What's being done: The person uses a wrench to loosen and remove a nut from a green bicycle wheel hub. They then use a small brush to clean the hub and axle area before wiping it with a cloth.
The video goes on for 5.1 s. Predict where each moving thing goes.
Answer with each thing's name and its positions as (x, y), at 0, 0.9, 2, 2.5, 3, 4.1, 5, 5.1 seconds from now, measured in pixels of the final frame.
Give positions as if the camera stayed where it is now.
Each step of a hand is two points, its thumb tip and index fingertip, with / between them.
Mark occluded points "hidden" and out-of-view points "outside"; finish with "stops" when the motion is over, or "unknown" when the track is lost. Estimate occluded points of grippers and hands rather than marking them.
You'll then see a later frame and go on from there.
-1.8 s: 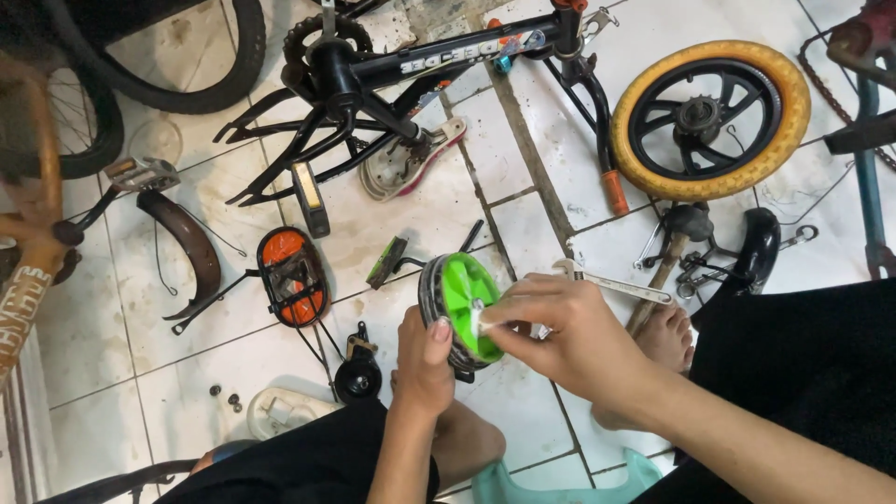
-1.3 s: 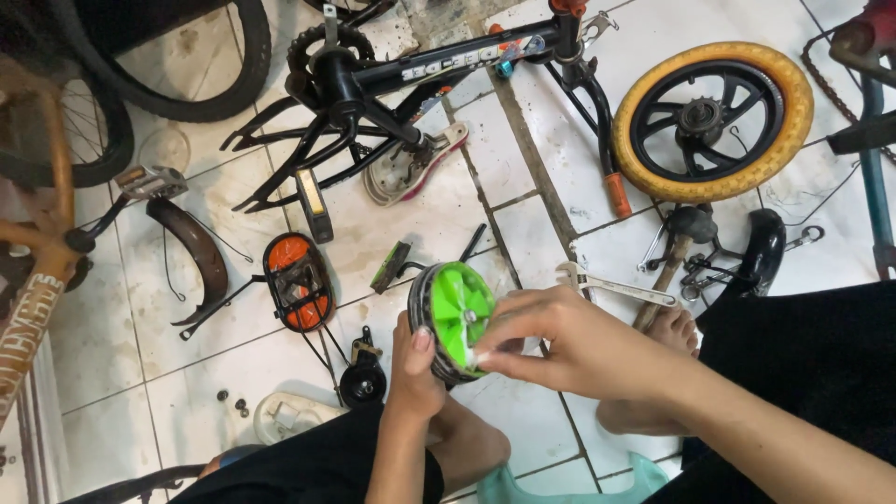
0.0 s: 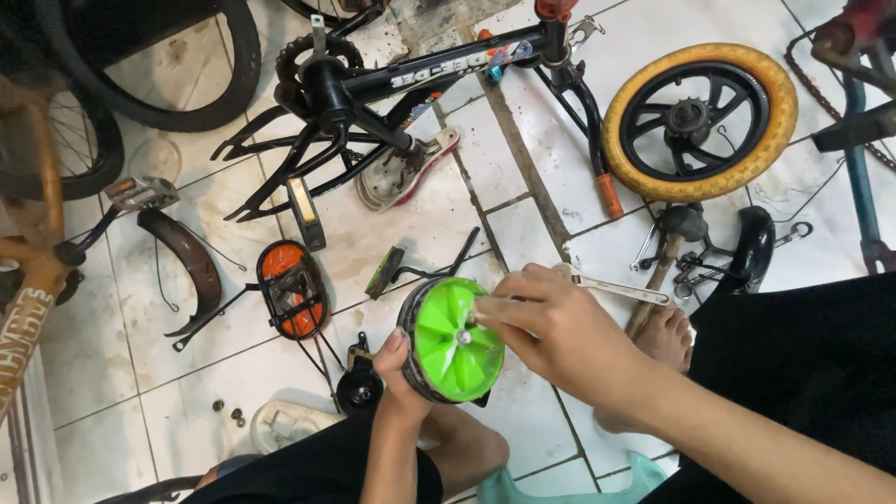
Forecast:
green training wheel with black bracket: (454, 340) (457, 340) (471, 348) (470, 329) (453, 318) (459, 337) (437, 321) (434, 319)
small yellow-brown sponge: (473, 316) (495, 334) (474, 315) (494, 278) (516, 331) hidden hidden hidden
left hand: (392, 336)/(424, 304) (444, 339)/(429, 318) (457, 344)/(416, 325) (425, 297)/(464, 296) (401, 304)/(415, 284) (459, 340)/(407, 303) (416, 310)/(388, 298) (414, 308)/(383, 297)
right hand: (491, 314)/(475, 316) (510, 342)/(507, 342) (489, 324)/(475, 314) (509, 285)/(497, 276) (530, 327)/(528, 334) (507, 333)/(506, 339) stops

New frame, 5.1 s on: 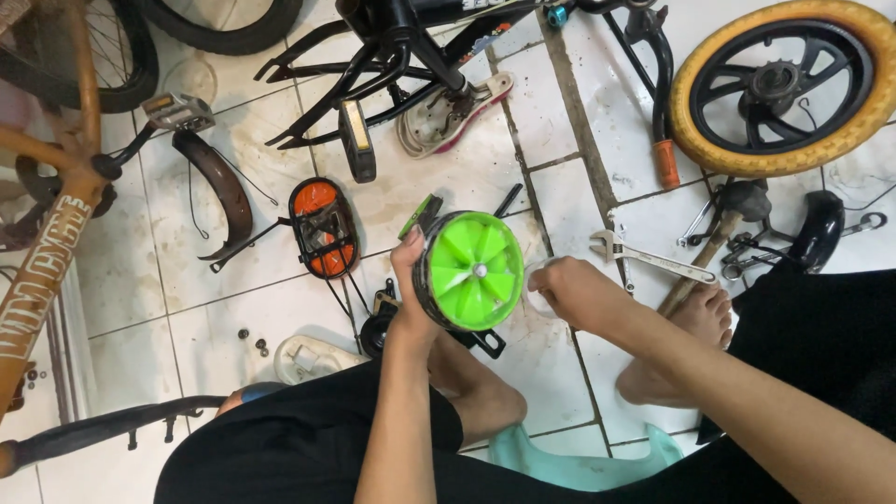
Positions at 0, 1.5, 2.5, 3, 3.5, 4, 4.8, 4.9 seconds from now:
green training wheel with black bracket: (472, 272) (491, 227) (494, 233) (498, 232) (501, 234) (504, 235) stops
small yellow-brown sponge: hidden (553, 293) (598, 225) (543, 233) (538, 236) (509, 255) (517, 248) (518, 250)
left hand: (451, 258)/(422, 243) (536, 286)/(502, 221) (543, 276)/(460, 183) (549, 281)/(496, 191) (555, 284)/(471, 184) (553, 288)/(474, 180) stops
right hand: (545, 292)/(538, 296) (556, 297)/(550, 300) (594, 251)/(583, 222) (555, 245)/(530, 219) (553, 244)/(523, 217) (522, 257)/(492, 258) (530, 252)/(505, 234) (533, 255)/(504, 238)

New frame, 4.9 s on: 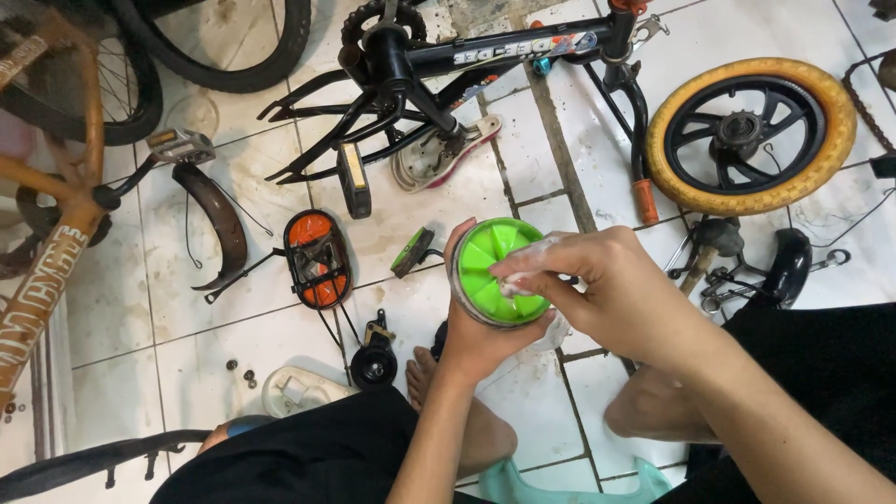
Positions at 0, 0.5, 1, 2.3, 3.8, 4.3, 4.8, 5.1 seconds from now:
green training wheel with black bracket: (501, 273) (501, 272) (510, 275) (499, 276) (516, 300) stops
small yellow-brown sponge: (514, 284) (516, 283) (511, 275) (533, 295) (546, 289) (533, 271) (530, 275) (521, 259)
left hand: (547, 319)/(474, 221) (546, 319)/(474, 221) (549, 331)/(483, 223) (537, 326)/(475, 221) (540, 373)/(507, 240) (533, 378)/(506, 248) (523, 378)/(512, 258) (528, 374)/(517, 264)
right hand: (527, 289)/(501, 273) (537, 290)/(503, 281) (517, 281)/(494, 265) (553, 308)/(531, 298) (547, 289)/(558, 277) (548, 280)/(552, 259) (543, 293)/(523, 249) (538, 277)/(526, 249)

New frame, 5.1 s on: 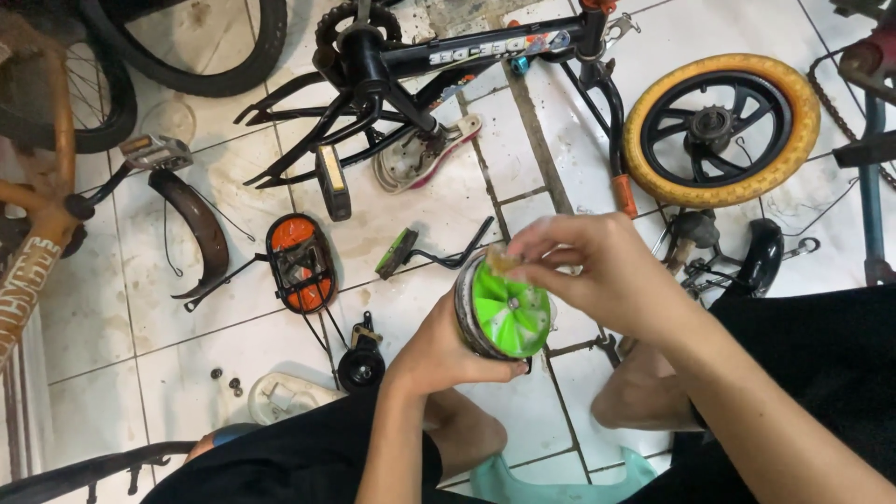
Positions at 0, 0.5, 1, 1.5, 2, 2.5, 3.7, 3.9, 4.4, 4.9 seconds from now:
green training wheel with black bracket: (504, 302) (493, 296) (486, 280) (466, 275) (464, 269) (488, 258) (572, 232) (587, 233) stops
small yellow-brown sponge: (501, 262) (487, 297) (500, 311) (555, 275) hidden hidden (525, 331) stops
black cloth: hidden hidden hidden (470, 365) (470, 365) (470, 365) (485, 289) (487, 284) (492, 250) (509, 262)
left hand: (513, 375)/(500, 267) (517, 359)/(485, 242) (520, 335)/(461, 224) (507, 329)/(442, 228) (504, 318)/(445, 227) (541, 319)/(487, 240) (494, 314)/(501, 295) (492, 310)/(514, 286) (488, 261)/(486, 255) (496, 283)/(517, 272)
right hand: (519, 279)/(506, 252) (500, 302)/(479, 299) (511, 314)/(498, 315) (561, 274)/(547, 265) (527, 324)/(515, 296) (502, 313)/(506, 312) (551, 295)/(576, 311) (559, 294)/(582, 310) (566, 300)/(586, 313) (550, 303)/(571, 316)

